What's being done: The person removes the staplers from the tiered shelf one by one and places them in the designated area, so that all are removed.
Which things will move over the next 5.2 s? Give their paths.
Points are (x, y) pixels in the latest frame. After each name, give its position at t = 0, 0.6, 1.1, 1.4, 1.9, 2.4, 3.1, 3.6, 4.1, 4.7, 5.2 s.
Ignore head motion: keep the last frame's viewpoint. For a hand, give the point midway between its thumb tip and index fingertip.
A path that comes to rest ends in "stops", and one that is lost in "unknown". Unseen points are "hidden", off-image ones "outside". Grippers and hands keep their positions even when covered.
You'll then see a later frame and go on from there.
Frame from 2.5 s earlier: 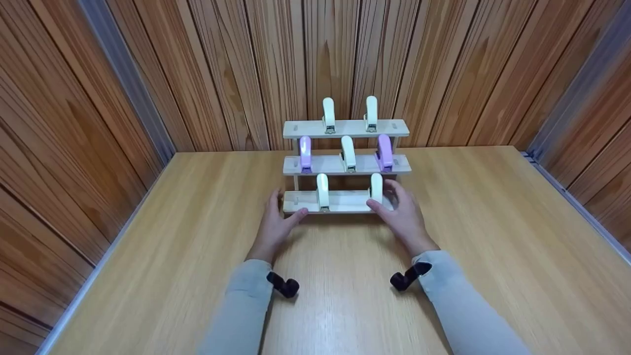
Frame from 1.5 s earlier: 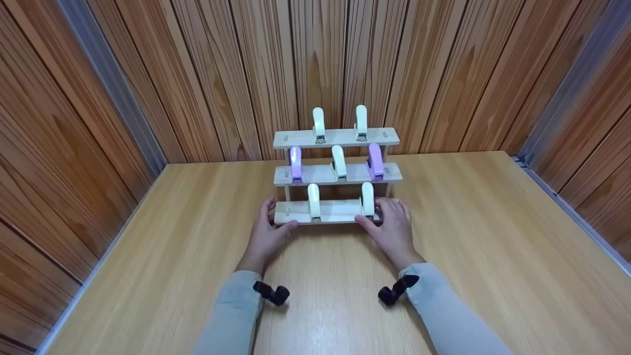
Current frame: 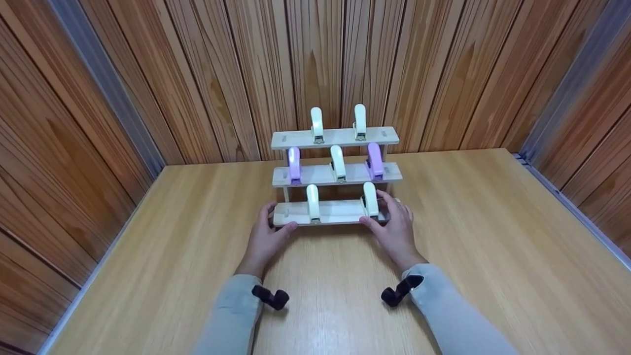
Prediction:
cream stapler: (370, 199) (375, 200) (384, 200) (387, 202) (401, 206) (415, 207) (437, 206) (448, 201) (453, 198) (454, 193) (454, 193)
right hand: (373, 205) (379, 204) (387, 206) (391, 208) (406, 213) (421, 215) (443, 214) (453, 209) (457, 205) (458, 200) (459, 199)

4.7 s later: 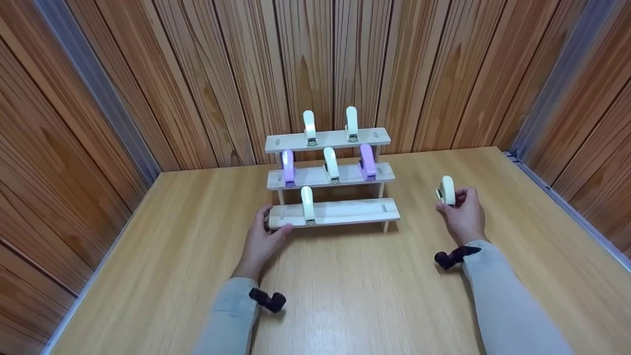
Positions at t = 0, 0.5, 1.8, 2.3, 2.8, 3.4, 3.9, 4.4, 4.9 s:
right hand: (451, 199) (452, 197) (399, 190) (345, 205) (319, 211) (315, 211) (315, 212) (316, 214) (320, 213)

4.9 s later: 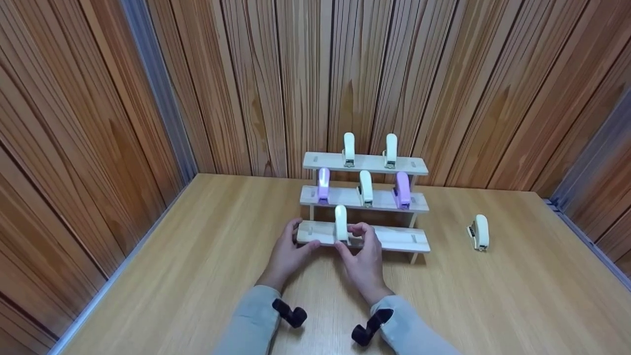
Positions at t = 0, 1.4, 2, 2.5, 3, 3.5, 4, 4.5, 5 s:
cream stapler: (341, 223) (412, 236) (451, 233) (476, 233) (495, 235) (509, 240) (513, 244) (515, 242) (519, 237)
right hand: (349, 234) (422, 247) (464, 244) (488, 243) (507, 246) (520, 249) (524, 250) (528, 250) (531, 246)

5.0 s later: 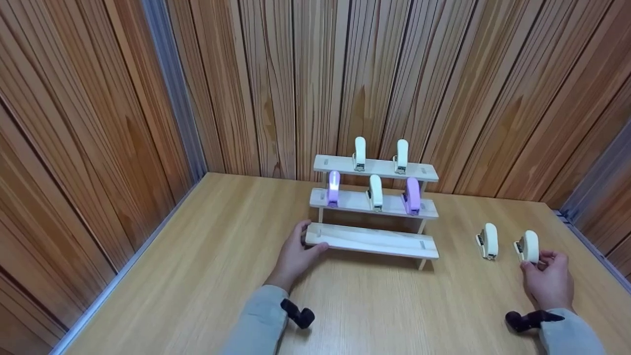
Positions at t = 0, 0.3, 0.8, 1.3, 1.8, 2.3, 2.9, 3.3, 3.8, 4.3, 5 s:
purple stapler: (412, 195) (412, 195) (412, 195) (412, 195) (412, 195) (412, 195) (412, 195) (412, 194) (413, 195) (419, 197) (445, 206)
right hand: (540, 257) (539, 255) (547, 246) (499, 219) (455, 206) (429, 204) (422, 205) (421, 203) (421, 207) (426, 210) (453, 218)

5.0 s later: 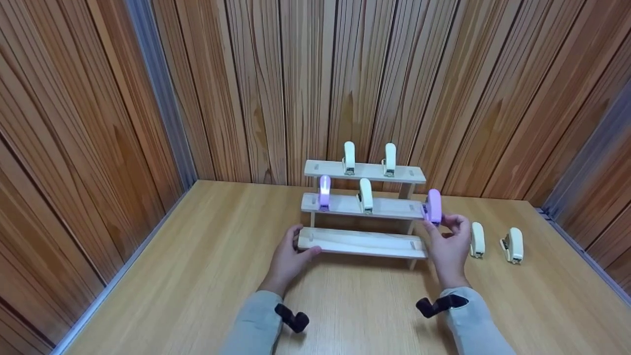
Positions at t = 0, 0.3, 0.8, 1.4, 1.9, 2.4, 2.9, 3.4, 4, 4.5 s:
purple stapler: (433, 207) (440, 212) (447, 223) (455, 232) (461, 237) (469, 244) (504, 253) (554, 264) (561, 266) (559, 266)
right hand: (441, 218) (449, 223) (455, 233) (464, 242) (471, 247) (480, 253) (515, 264) (565, 274) (572, 272) (566, 274)

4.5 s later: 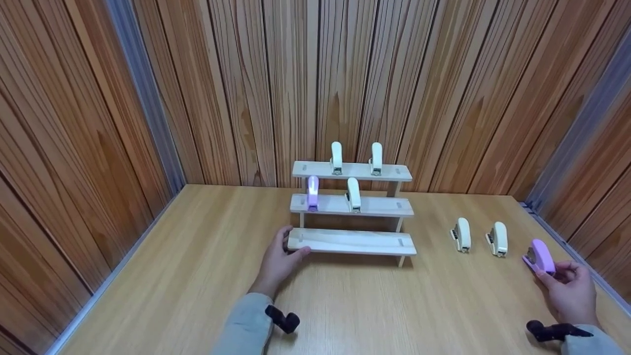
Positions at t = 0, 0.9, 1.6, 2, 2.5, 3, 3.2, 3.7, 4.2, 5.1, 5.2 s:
right hand: (548, 265) (547, 269) (548, 270) (549, 269) (552, 254) (514, 235) (496, 228) (451, 221) (428, 219) (397, 213) (394, 213)

